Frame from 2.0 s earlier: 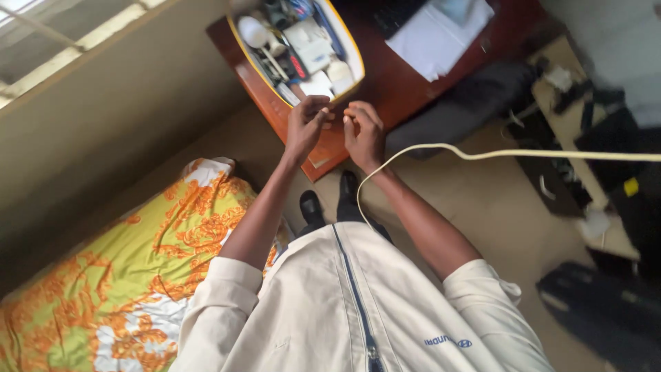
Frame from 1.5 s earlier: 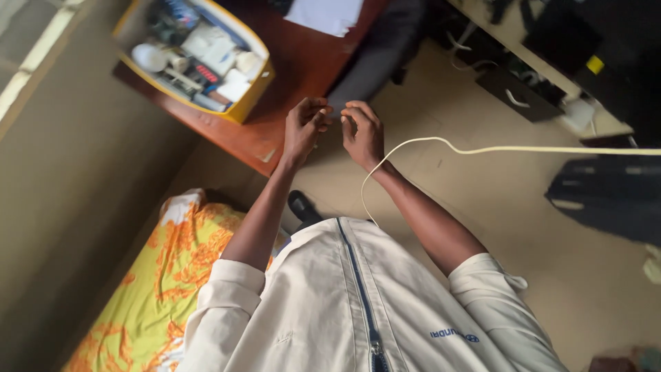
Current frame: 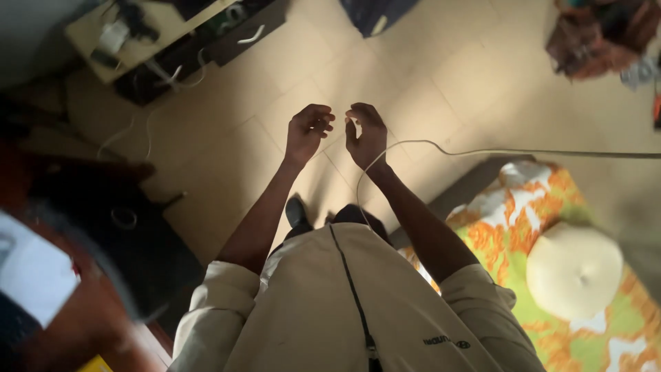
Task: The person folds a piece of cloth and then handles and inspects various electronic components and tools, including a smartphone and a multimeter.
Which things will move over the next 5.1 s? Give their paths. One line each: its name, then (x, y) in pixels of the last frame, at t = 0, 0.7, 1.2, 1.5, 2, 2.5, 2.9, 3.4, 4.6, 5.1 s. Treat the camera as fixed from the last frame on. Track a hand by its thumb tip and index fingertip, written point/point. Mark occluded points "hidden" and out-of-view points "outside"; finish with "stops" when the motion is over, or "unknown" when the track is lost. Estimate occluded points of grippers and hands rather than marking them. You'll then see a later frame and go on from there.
left hand: (324, 121)/(329, 112) (458, 72)/(460, 69) (512, 68)/(516, 67) (558, 43)/(562, 43) outside outside outside outside outside outside
right hand: (349, 121)/(349, 115) (481, 79)/(485, 73) (538, 81)/(542, 76) (578, 63)/(581, 57) (620, 12)/(625, 8) outside outside outside outside outside

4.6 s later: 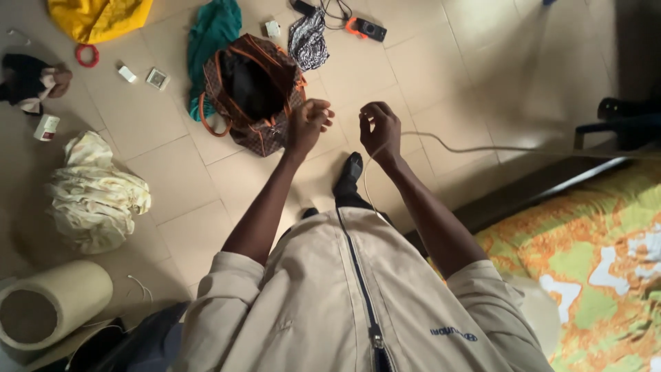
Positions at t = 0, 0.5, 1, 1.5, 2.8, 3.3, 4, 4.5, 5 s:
black and orange clamp multimeter: (367, 29) (367, 29) (367, 29) (367, 29) (363, 22) (362, 30) outside outside outside
left hand: (325, 111)/(329, 106) (354, 38)/(357, 33) outside outside (362, 10)/(362, 10) (358, 8)/(358, 8) outside outside outside
right hand: (364, 114)/(362, 112) (399, 30)/(397, 29) outside outside (374, 35)/(378, 16) (370, 42)/(373, 34) outside outside outside

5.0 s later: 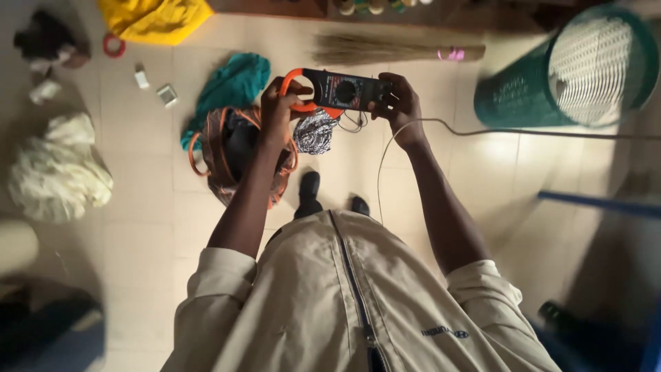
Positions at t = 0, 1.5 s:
black and orange clamp multimeter: (339, 91) (259, 291)
left hand: (297, 100)/(299, 87) (245, 349)/(246, 344)
right hand: (369, 103)/(379, 76) (270, 292)/(253, 270)

